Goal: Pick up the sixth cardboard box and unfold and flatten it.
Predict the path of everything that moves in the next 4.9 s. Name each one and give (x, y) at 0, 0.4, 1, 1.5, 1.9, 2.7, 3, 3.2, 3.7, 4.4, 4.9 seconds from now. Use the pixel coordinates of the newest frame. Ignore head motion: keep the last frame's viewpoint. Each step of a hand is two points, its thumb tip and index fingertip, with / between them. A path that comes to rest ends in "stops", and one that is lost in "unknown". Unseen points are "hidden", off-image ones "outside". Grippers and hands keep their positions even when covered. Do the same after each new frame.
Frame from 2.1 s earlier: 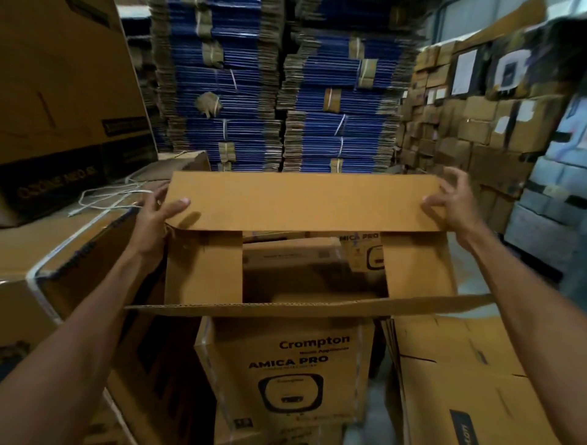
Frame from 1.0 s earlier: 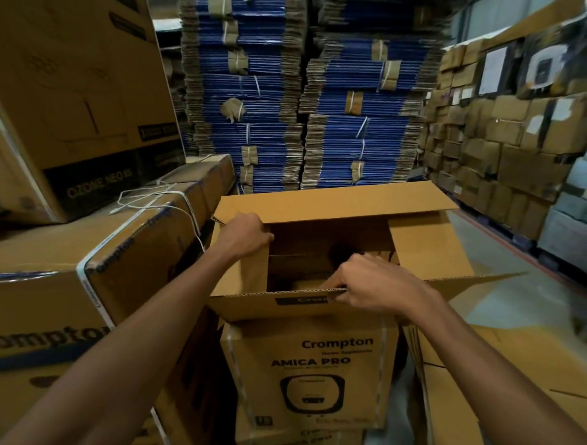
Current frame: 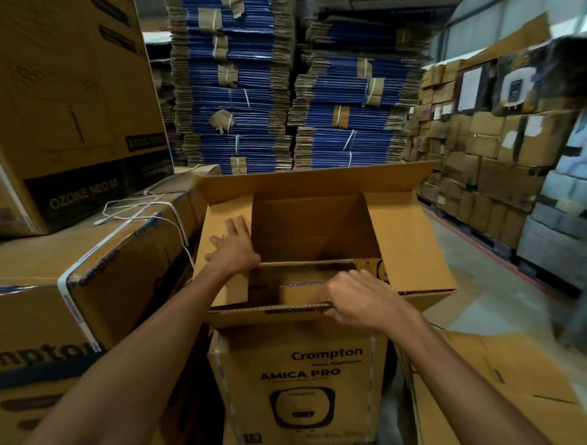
Crompton cardboard box: (316, 248) (305, 245) (305, 244) (309, 245) (328, 243) (308, 260) (310, 259) (313, 259) (282, 215) (308, 307) (352, 313)
left hand: (253, 259)/(239, 216) (193, 247)/(186, 214) (194, 269)/(195, 267) (197, 273)/(194, 257) (217, 258)/(212, 241) (288, 251)/(292, 279) (326, 279)/(324, 249) (317, 319)/(309, 279) (258, 217)/(273, 217) (267, 355)/(262, 358) (298, 354)/(282, 344)
right hand: (316, 307)/(310, 291) (321, 302)/(306, 284) (312, 270)/(313, 278) (403, 247)/(414, 243) (387, 232)/(403, 211) (328, 193)/(323, 207) (322, 217)/(335, 197) (322, 210)/(341, 178) (282, 277)/(275, 287) (381, 340)/(375, 342) (431, 353)/(427, 360)

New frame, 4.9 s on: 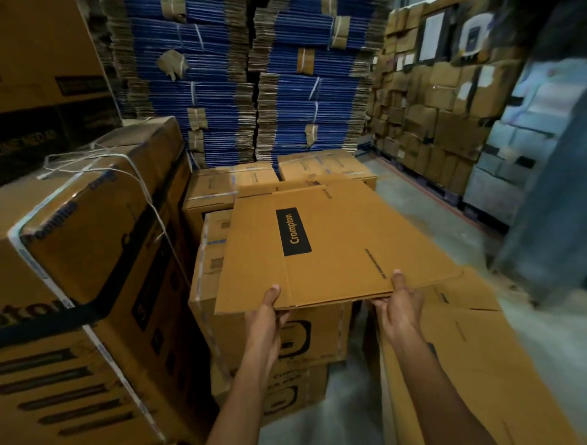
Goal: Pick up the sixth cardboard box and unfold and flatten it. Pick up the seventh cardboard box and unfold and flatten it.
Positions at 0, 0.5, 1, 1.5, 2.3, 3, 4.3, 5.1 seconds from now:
Crompton cardboard box: (326, 246) (528, 296) outside outside (428, 303) stops
left hand: (278, 286)/(262, 281) (403, 303)/(382, 291) (476, 372)/(454, 365) (463, 400)/(456, 413) (407, 386)/(405, 383) outside outside unknown
right hand: (394, 273)/(390, 279) (566, 335)/(567, 332) outside (559, 413)/(556, 422) (464, 384)/(461, 381) outside outside outside

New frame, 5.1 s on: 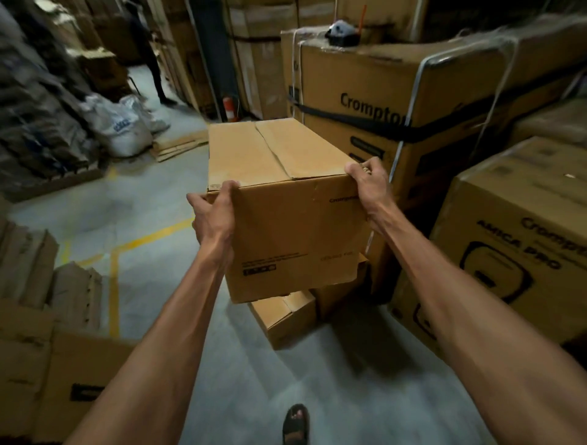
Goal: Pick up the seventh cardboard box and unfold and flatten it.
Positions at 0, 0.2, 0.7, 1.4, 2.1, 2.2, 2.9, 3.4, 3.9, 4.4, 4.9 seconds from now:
Crompton cardboard box: (289, 206) (314, 201) (419, 209) outside outside outside outside outside outside outside outside
left hand: (230, 177)/(213, 196) (259, 162)/(237, 180) (397, 148)/(358, 166) (579, 73)/(535, 89) (564, 87)/(539, 101) (571, 86)/(547, 98) outside outside outside outside outside
right hand: (351, 160)/(356, 172) (424, 153)/(428, 173) outside outside outside outside outside outside outside (571, 190)/(557, 206) outside

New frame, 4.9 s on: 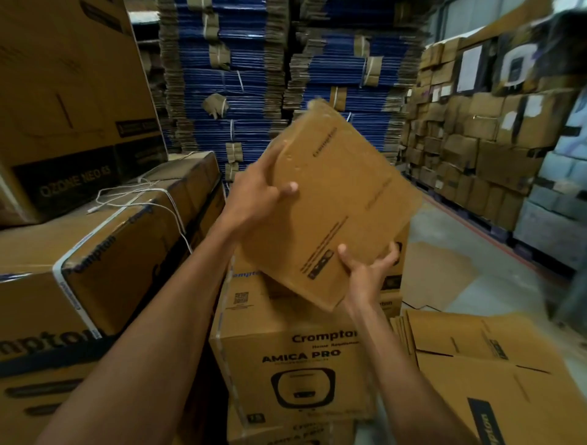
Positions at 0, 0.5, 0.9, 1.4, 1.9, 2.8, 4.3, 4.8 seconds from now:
Crompton cardboard box: (326, 206) (273, 204) (286, 245) (290, 254) (295, 253) (289, 258) (301, 259) (307, 256)
left hand: (297, 183)/(287, 140) (257, 256)/(220, 248) (288, 322)/(293, 316) (268, 232)/(271, 246) (284, 237)/(288, 232) (298, 238)/(287, 227) (371, 254)/(363, 240) (336, 256)/(330, 262)
right hand: (337, 245)/(384, 236) (310, 178)/(307, 130) (268, 234)/(262, 222) (281, 251)/(281, 251) (285, 239)/(299, 229) (300, 213)/(297, 210) (334, 243)/(328, 236) (327, 276)/(326, 244)

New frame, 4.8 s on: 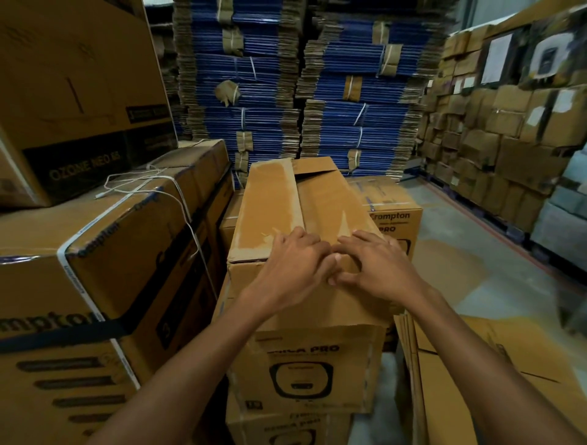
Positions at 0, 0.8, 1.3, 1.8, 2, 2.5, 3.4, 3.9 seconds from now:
Crompton cardboard box: (307, 252) (310, 255) (328, 247) (342, 246) (353, 249) (357, 248) (357, 248) (349, 243)
left hand: (336, 255)/(330, 260) (228, 264)/(251, 227) (317, 271)/(319, 228) (312, 266)/(293, 234) (335, 267)/(313, 244) (240, 208)/(209, 202) (250, 230)/(223, 209) (249, 230)/(220, 211)
right hand: (327, 275)/(328, 241) (371, 266)/(358, 242) (324, 263)/(319, 230) (368, 263)/(373, 247) (317, 255)/(325, 243) (319, 253)/(330, 247) (325, 235)/(334, 218) (338, 179)/(345, 141)

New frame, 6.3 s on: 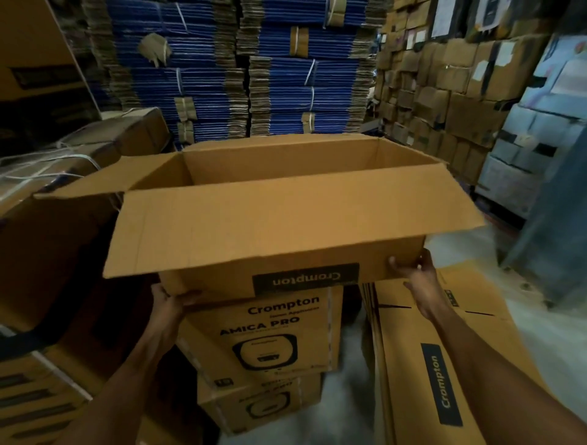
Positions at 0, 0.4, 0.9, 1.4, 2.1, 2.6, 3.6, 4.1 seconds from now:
Crompton cardboard box: (289, 216) (265, 195) (266, 256) (256, 220) (255, 233) (257, 218) (251, 218) (253, 228)
left hand: (206, 287)/(180, 276) (154, 210)/(123, 207) (147, 247)/(114, 241) (139, 221)/(115, 217) (167, 222)/(153, 203) (181, 159)/(153, 122) (187, 210)/(169, 185) (183, 249)/(154, 218)
right hand: (389, 258)/(405, 246) (391, 185)/(404, 171) (382, 213)/(393, 211) (371, 190)/(389, 170) (275, 197)/(293, 225) (283, 200)/(299, 225) (281, 195)/(294, 221) (285, 213)/(298, 237)

